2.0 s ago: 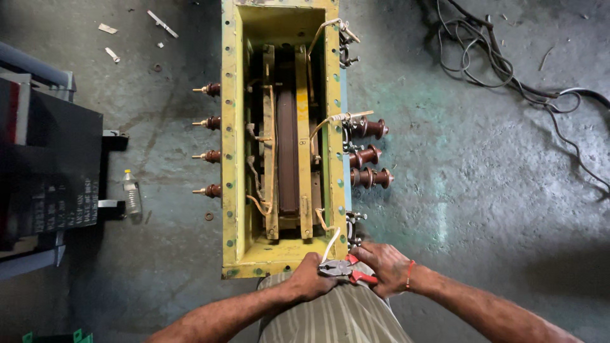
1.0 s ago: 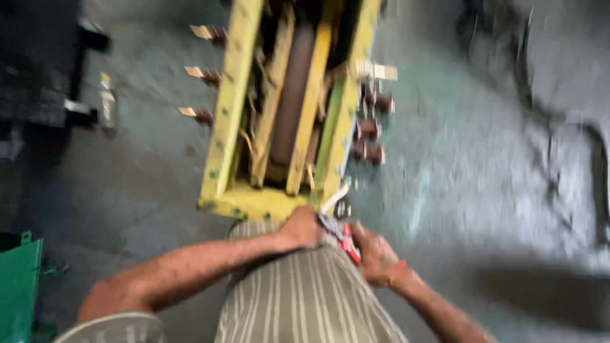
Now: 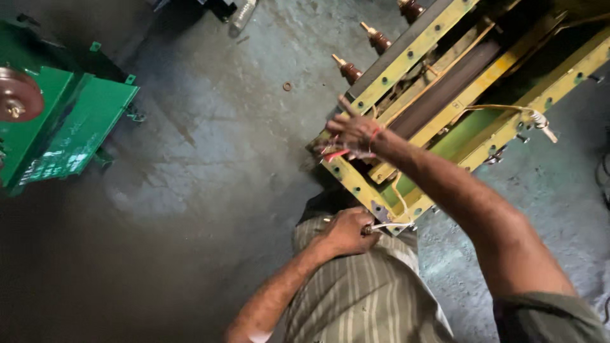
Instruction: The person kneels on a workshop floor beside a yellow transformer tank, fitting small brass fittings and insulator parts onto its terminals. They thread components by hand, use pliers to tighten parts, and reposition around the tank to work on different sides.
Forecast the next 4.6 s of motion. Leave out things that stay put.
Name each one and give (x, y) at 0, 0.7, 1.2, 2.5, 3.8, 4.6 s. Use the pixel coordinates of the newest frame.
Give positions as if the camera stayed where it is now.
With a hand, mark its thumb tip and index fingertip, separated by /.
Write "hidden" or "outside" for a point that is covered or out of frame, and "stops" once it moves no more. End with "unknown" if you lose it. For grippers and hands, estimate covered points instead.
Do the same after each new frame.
brass terminal stud with white lead wire: (370, 229) (430, 240) (445, 282) (437, 287) (416, 275) (416, 268)
left hand: (377, 237)/(367, 229) (431, 268)/(437, 237) (446, 287)/(450, 256) (435, 276)/(443, 267) (409, 273)/(427, 259) (410, 264)/(430, 258)
right hand: (349, 155)/(317, 144) (474, 239)/(489, 217) (452, 291)/(430, 267) (443, 297)/(420, 277) (419, 283)/(399, 274) (416, 271)/(405, 266)

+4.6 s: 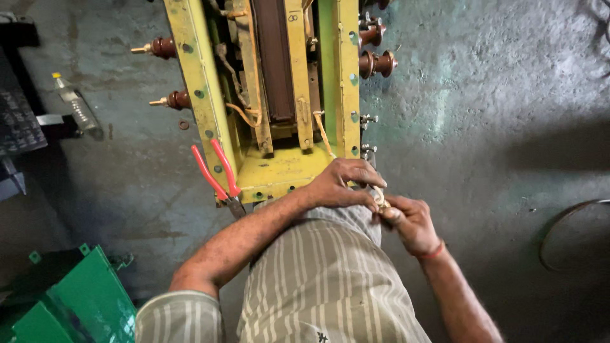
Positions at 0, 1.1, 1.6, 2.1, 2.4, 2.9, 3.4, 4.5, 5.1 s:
brass terminal stud with white lead wire: (381, 203) (374, 196) (372, 193) (368, 192) (369, 185) (369, 183) (362, 181) (354, 179) (348, 178)
left hand: (373, 206)/(383, 184) (365, 204)/(375, 184) (366, 195)/(372, 180) (362, 196)/(365, 183) (360, 194)/(366, 180) (356, 191)/(362, 177) (353, 186)/(359, 174) (346, 180)/(352, 170) (338, 178)/(349, 165)
right hand: (383, 207)/(375, 205) (374, 204)/(375, 196) (373, 199)/(369, 192) (373, 195)/(364, 197) (374, 194)/(371, 185) (371, 191)/(371, 183) (361, 190)/(361, 183) (357, 185)/(356, 180) (353, 185)/(355, 179)

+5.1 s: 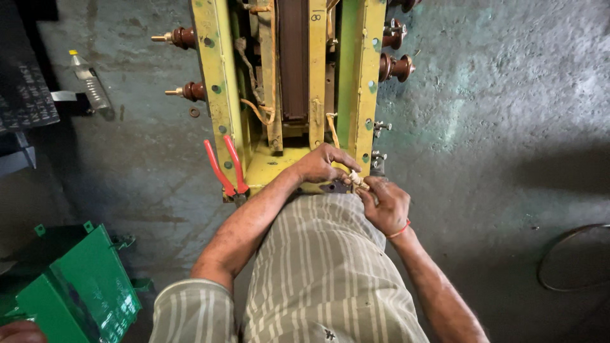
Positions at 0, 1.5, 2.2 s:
brass terminal stud with white lead wire: (357, 182) (362, 180) (388, 158)
left hand: (347, 181)/(359, 169) (348, 179)/(355, 168) (363, 165)/(362, 154)
right hand: (362, 189)/(364, 184) (372, 194)/(373, 170) (399, 163)/(403, 157)

